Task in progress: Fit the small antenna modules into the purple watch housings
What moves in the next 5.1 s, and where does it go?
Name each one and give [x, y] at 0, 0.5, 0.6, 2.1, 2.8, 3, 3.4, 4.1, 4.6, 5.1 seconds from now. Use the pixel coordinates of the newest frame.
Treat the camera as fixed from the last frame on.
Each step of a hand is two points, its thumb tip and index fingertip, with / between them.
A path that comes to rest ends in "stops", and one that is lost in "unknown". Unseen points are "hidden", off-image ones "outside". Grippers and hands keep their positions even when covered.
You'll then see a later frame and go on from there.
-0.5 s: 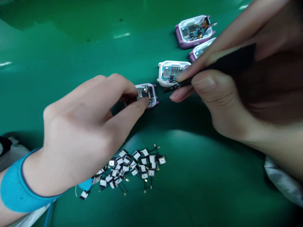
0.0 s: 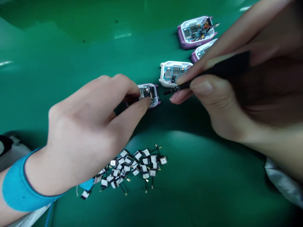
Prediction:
black plastic pry tool: hidden hidden [200, 78] [200, 78] [198, 78] [199, 78] [189, 82] [176, 87] [170, 91] [166, 89]

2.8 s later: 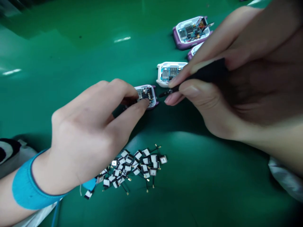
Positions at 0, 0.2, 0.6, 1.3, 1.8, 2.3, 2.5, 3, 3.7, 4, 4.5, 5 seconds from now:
black plastic pry tool: [193, 78] [194, 78] [185, 82] [172, 88] [167, 92] [162, 89] [163, 92] [157, 87] [172, 134] [172, 132] [173, 127] hidden
left hand: [145, 104]/[140, 104] [145, 103]/[139, 103] [145, 101]/[140, 103] [146, 102]/[140, 110] [141, 109]/[139, 110] [140, 107]/[144, 108] [139, 108]/[144, 109] [136, 109]/[144, 106] [157, 146]/[181, 90] unknown
right hand: [170, 75]/[184, 85] [174, 76]/[194, 83] unknown

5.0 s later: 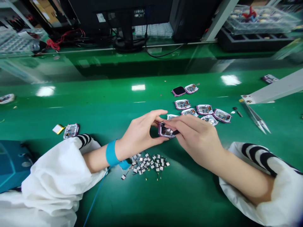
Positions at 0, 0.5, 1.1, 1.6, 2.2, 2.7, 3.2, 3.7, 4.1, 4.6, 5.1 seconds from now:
black plastic pry tool: [176, 132] [184, 124] hidden hidden hidden hidden [171, 136] [168, 127] [167, 121] [165, 116] [163, 118]
purple watch housing: [167, 130] [168, 129] [168, 132] [143, 92] [118, 94] stops
purple watch housing: [179, 91] [179, 91] [179, 91] [170, 91] [160, 113] [151, 134] [152, 132] [147, 119] [146, 123] stops
small square antenna module: hidden hidden hidden hidden [142, 153] [141, 140] [142, 132] [142, 126] [142, 122] [147, 122] [147, 121]
left hand: [167, 139]/[168, 114] [171, 139]/[167, 113] [170, 142]/[167, 114] [145, 100]/[137, 84] [142, 155]/[144, 155] [144, 138]/[140, 131] [148, 140]/[153, 139] [141, 121]/[143, 119] [142, 123]/[144, 122] [144, 127]/[147, 126] [146, 127]/[149, 126]
right hand: [174, 125]/[167, 125] [169, 120]/[168, 122] [168, 126]/[169, 126] [173, 92]/[163, 79] [162, 118]/[159, 108] [148, 148]/[148, 136] [155, 138]/[154, 140] [148, 125]/[148, 123] [149, 127]/[146, 114] [157, 118]/[155, 117] [152, 129]/[148, 114]

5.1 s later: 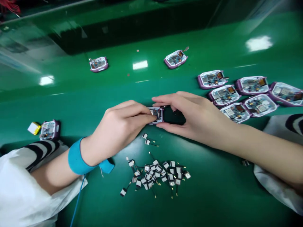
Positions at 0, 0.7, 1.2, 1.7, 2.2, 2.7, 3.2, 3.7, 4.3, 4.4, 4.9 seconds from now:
black plastic pry tool: [180, 106] [176, 111] [174, 111] [175, 111] [175, 110] [177, 108] [178, 111] [174, 117] [179, 111] [177, 113] [169, 122]
left hand: [152, 122]/[156, 121] [154, 123]/[158, 121] [153, 123]/[157, 122] [153, 123]/[157, 122] [154, 124]/[157, 122] [154, 124]/[157, 121] [153, 122]/[154, 122] [150, 121]/[150, 124] [153, 122]/[158, 120] stops
right hand: [160, 124]/[153, 101] [161, 123]/[155, 106] [160, 122]/[154, 106] [161, 121]/[155, 106] [161, 122]/[154, 106] [165, 119]/[157, 102] [174, 113]/[168, 111] [169, 118]/[171, 120] [172, 113]/[176, 112] [171, 114]/[175, 115] [170, 118]/[171, 120]

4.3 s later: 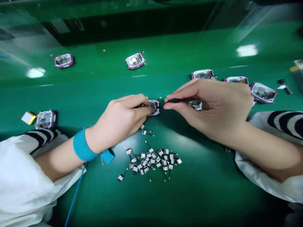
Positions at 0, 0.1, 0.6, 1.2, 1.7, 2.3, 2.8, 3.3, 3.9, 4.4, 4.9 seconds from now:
black plastic pry tool: [173, 101] [171, 103] [165, 110] [161, 108] [195, 65] hidden hidden hidden hidden hidden hidden
purple watch housing: [151, 108] [151, 108] [151, 108] [150, 107] [153, 114] [160, 116] [163, 119] [165, 115] [167, 114] [165, 115] [143, 100]
left hand: [150, 113]/[154, 112] [150, 113]/[154, 113] [150, 113]/[153, 113] [150, 113]/[148, 117] [153, 121]/[160, 110] [158, 124]/[168, 93] [163, 131]/[173, 91] [166, 127]/[167, 88] [171, 132]/[162, 91] [169, 132]/[164, 97] [143, 110]/[121, 61]
right hand: [168, 102]/[171, 102] [166, 104]/[170, 104] [166, 107]/[166, 109] [164, 105]/[163, 109] [179, 82]/[185, 82] [172, 112]/[167, 113] [173, 109]/[171, 113] [174, 103]/[168, 104] [163, 106]/[171, 110] [169, 107]/[169, 109] [136, 78]/[135, 86]

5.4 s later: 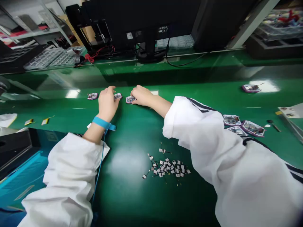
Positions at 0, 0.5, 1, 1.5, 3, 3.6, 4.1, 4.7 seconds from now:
black plastic pry tool: hidden hidden [185, 130] [184, 132] [185, 130] [185, 131] [191, 124] [183, 135]
purple watch housing: [131, 100] [168, 129] [170, 135] stops
small square antenna module: hidden [161, 149] [170, 131] [169, 132] hidden hidden hidden hidden
left hand: [124, 97]/[121, 92] [160, 148]/[163, 149] [167, 135]/[173, 135] [169, 137]/[170, 138] [168, 136]/[169, 138] [168, 137]/[171, 138] [168, 137]/[171, 139] [167, 136]/[167, 140]
right hand: [133, 103]/[133, 98] [171, 134]/[168, 125] [174, 130]/[171, 131] [171, 140]/[168, 126] [172, 140]/[171, 127] [172, 141]/[171, 128] [190, 126]/[182, 127] [181, 139]/[181, 135]

